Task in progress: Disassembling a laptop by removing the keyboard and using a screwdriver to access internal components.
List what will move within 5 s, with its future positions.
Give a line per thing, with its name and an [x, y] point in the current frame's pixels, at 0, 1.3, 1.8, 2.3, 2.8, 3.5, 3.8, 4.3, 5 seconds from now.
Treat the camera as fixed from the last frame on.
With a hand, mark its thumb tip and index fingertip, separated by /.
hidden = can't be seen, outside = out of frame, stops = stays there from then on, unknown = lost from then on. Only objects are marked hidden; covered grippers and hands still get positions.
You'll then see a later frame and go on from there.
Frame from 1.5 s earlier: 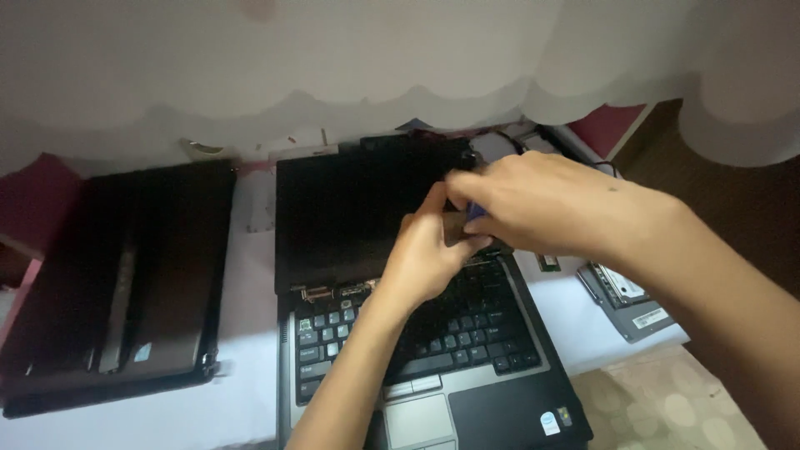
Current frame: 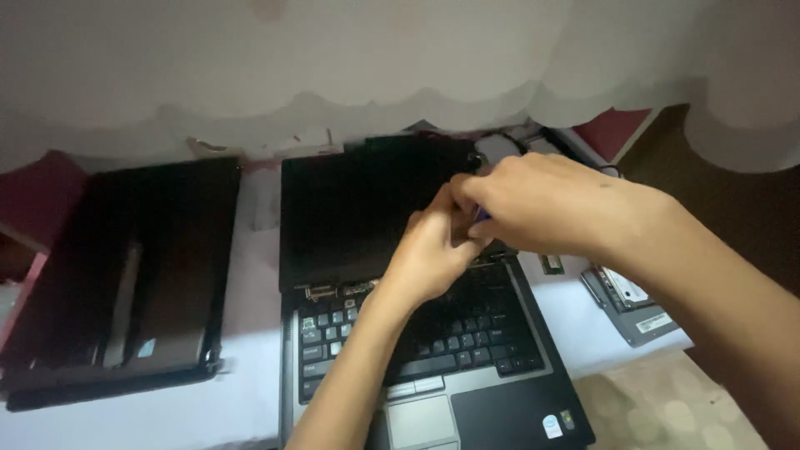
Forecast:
blue-handled screwdriver: [480, 216] [529, 239] [529, 245] [550, 251] [488, 260] [472, 263] stops
left hand: [487, 234]/[471, 216] [447, 312]/[450, 275] [446, 312]/[450, 277] [446, 311]/[447, 277] [446, 309]/[447, 282] [446, 309]/[442, 293] [447, 309]/[446, 285] [448, 308]/[443, 293] [441, 308]/[448, 288]
right hand: [482, 228]/[469, 214] [536, 239]/[532, 232] [531, 249]/[529, 238] [548, 224]/[538, 229] [465, 264]/[479, 261] [470, 271]/[481, 271] [473, 275]/[481, 271] [467, 276]/[478, 274] [471, 273]/[476, 265]

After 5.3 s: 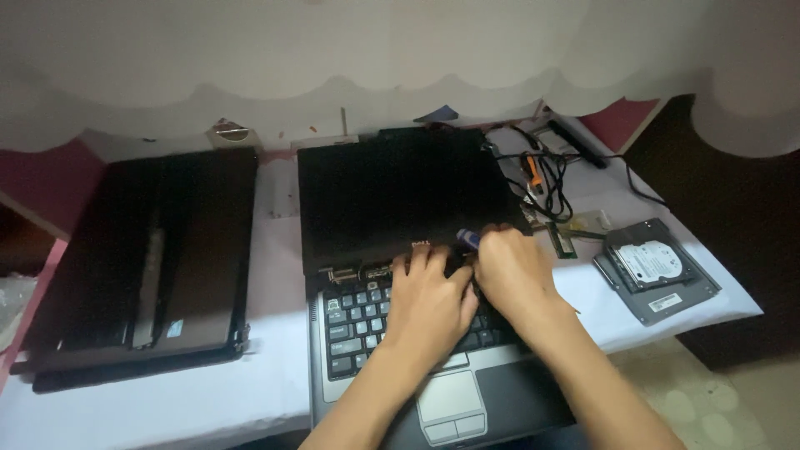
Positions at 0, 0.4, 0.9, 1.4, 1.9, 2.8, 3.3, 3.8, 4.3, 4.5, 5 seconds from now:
blue-handled screwdriver: [475, 241] [477, 246] [479, 248] [486, 250] [433, 183] [303, 159] [307, 162] [313, 157] [328, 146] stops
tiny screw: hidden hidden hidden hidden hidden hidden [283, 205] [285, 195] [281, 182] [279, 175] [278, 173]
left hand: [469, 287]/[471, 271] [467, 288]/[469, 270] [465, 289]/[468, 269] [464, 290]/[467, 272] [321, 222]/[330, 204] [240, 196]/[246, 188] [244, 198]/[247, 189] [255, 200]/[253, 186] [268, 182]/[266, 173] [264, 171]/[265, 165] [262, 170]/[266, 162]
right hand: [484, 253]/[492, 249] [494, 259]/[494, 248] [497, 260]/[496, 246] [488, 256]/[495, 246] [415, 164]/[418, 187] [289, 155]/[300, 165] [294, 152]/[303, 164] [304, 136]/[308, 154] [331, 121]/[328, 138] [334, 116]/[329, 132] [340, 117]/[335, 137]

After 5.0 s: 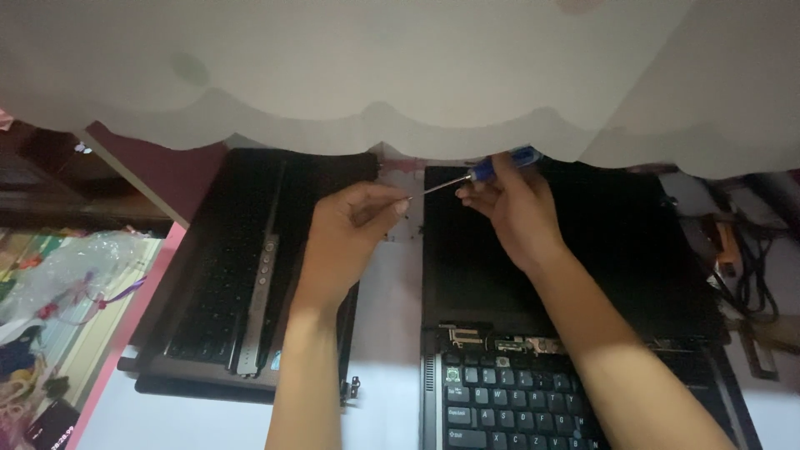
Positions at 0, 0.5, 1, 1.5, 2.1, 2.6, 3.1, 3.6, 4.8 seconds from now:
blue-handled screwdriver: [478, 172] [478, 173] [481, 173] [614, 268] [677, 322] [657, 318] [631, 319] [622, 305] [645, 327]
tiny screw: [409, 199] [407, 199] [405, 193] [489, 287] hidden hidden hidden hidden hidden
left hand: [406, 205]/[407, 192] [403, 204]/[406, 193] [405, 203]/[405, 196] [522, 322]/[508, 255] outside/[592, 395] outside/[584, 391] outside/[588, 393] [638, 384]/[634, 267] [638, 346]/[612, 286]
right hand: [499, 148]/[481, 166] [499, 147]/[482, 165] [495, 155]/[484, 171] [644, 245]/[623, 260] [634, 327]/[678, 362] [615, 322]/[650, 355] [593, 332]/[620, 340] [571, 314]/[621, 320] [628, 347]/[621, 308]

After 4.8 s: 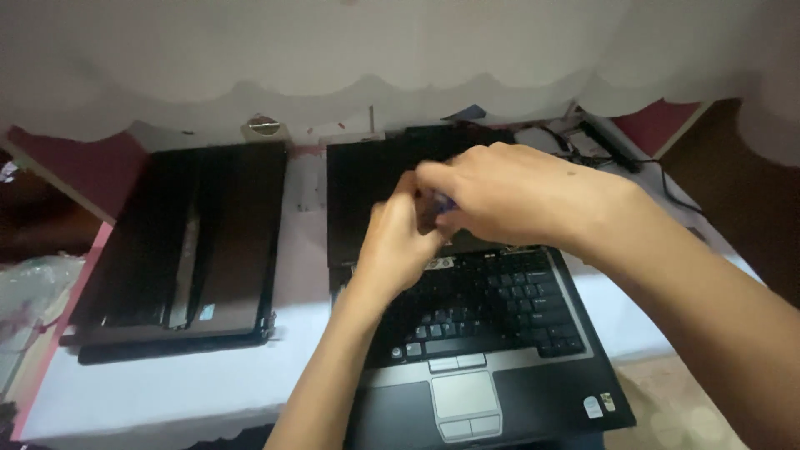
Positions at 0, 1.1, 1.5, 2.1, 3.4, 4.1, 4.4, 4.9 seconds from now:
left hand: [453, 226]/[438, 191] [453, 241]/[439, 200] [467, 236]/[444, 192] [463, 237]/[441, 190] [472, 244]/[452, 201] [465, 230]/[448, 188] [463, 232]/[453, 204] [458, 242]/[470, 231]
right hand: [429, 217]/[434, 200] [430, 222]/[441, 204] [439, 225]/[451, 210] [433, 223]/[451, 201] [441, 230]/[448, 209] [436, 218]/[461, 208] [438, 218]/[441, 207] [441, 213]/[454, 211]

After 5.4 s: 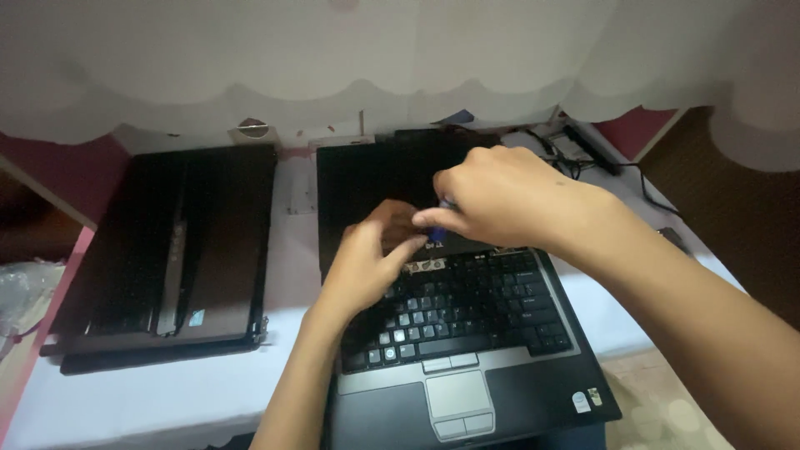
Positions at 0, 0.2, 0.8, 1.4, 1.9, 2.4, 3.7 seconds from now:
blue-handled screwdriver: [439, 230] [441, 223] [511, 213] [590, 260] [538, 273] [536, 280] [504, 251]
left hand: [422, 243]/[420, 214] [405, 241]/[408, 225] [439, 289]/[432, 256] [444, 303]/[437, 265] [469, 319]/[456, 273] [468, 318]/[458, 273] [508, 317]/[496, 268]
right hand: [423, 215]/[453, 205] [435, 226]/[437, 208] [528, 203]/[532, 197] [559, 272]/[567, 284] [510, 282]/[514, 264] [513, 284]/[502, 250] [498, 255]/[504, 267]

